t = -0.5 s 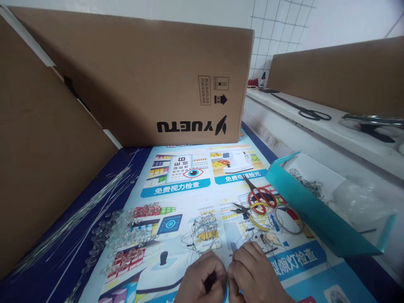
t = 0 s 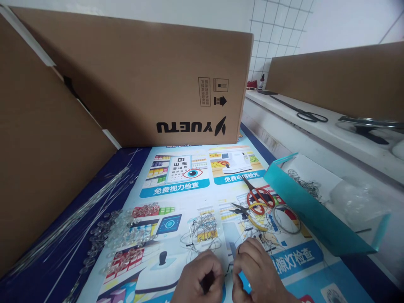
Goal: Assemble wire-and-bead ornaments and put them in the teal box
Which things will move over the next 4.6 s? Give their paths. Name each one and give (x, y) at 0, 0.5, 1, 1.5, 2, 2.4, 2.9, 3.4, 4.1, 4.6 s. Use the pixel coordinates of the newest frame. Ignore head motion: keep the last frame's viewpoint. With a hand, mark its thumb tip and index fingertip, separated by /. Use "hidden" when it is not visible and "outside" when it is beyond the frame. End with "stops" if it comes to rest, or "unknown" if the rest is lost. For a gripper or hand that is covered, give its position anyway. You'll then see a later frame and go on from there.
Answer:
left hand: (214, 280)/(217, 287) (214, 278)/(215, 283) (214, 276)/(215, 283) (214, 276)/(216, 286) (215, 284)/(218, 289) (218, 278)/(216, 285) (220, 272)/(219, 283) (220, 271)/(218, 283) (222, 269)/(220, 282) (223, 267)/(220, 279)
right hand: (242, 273)/(237, 279) (246, 267)/(242, 275) (241, 265)/(235, 271) (234, 267)/(230, 274) (241, 268)/(237, 277) (256, 245)/(251, 253) (240, 260)/(232, 267) (236, 265)/(229, 273) (237, 262)/(228, 266) (235, 269)/(226, 270)

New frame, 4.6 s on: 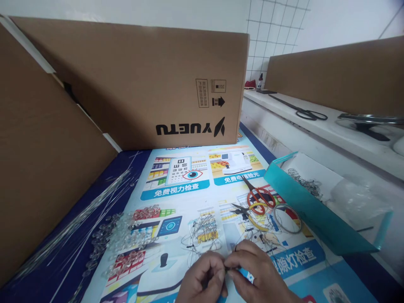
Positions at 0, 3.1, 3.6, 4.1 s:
right hand: (235, 271)/(226, 271) (252, 257)/(252, 263) (254, 268)/(255, 285) unknown

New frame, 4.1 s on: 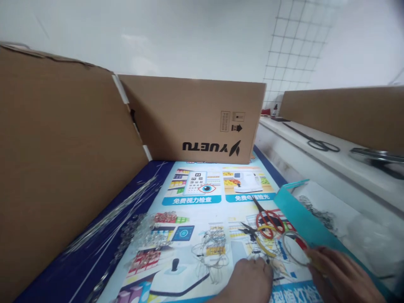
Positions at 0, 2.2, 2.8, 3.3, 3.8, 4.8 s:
small metal ring: hidden hidden hidden (332, 243) (336, 232) hidden
left hand: (266, 283)/(268, 278) (303, 251)/(326, 246) (300, 252)/(326, 246) (318, 247)/(330, 242) (333, 224)/(333, 227) (318, 232)/(322, 239)

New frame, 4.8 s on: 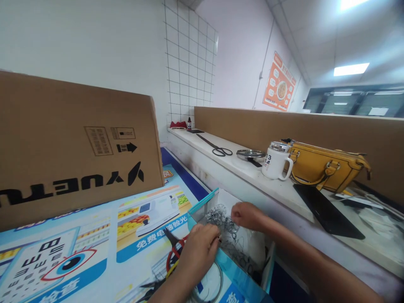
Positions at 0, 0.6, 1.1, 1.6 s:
right hand: (237, 219)/(234, 219) (235, 230)/(235, 224) (236, 231)/(238, 234) (239, 239)/(238, 238)

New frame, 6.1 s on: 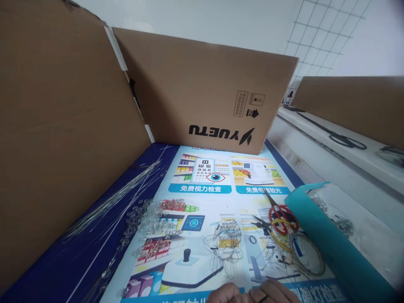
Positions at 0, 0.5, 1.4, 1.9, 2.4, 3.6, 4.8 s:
thin wire ornament piece: hidden (240, 276) (231, 258) (228, 262) (226, 269) (229, 263) (229, 263)

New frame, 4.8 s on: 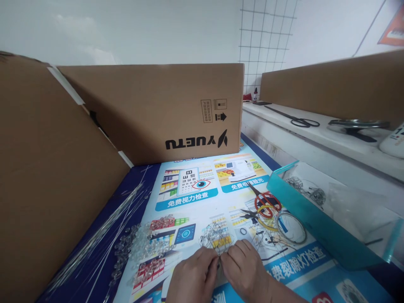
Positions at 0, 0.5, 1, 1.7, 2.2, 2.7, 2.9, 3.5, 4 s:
left hand: (211, 260)/(218, 263) (209, 267)/(219, 267) (210, 267)/(219, 269) (209, 270)/(219, 271) (208, 267)/(218, 270) (213, 262)/(219, 250) (214, 260)/(220, 248) (212, 258)/(221, 256) (214, 263)/(222, 261)
right hand: (227, 259)/(226, 265) (229, 262)/(222, 257) (229, 259)/(221, 253) (227, 262)/(220, 259) (226, 260)/(220, 260) (226, 261)/(221, 259) (226, 260)/(220, 259) (226, 255)/(222, 258) (233, 257)/(229, 257)

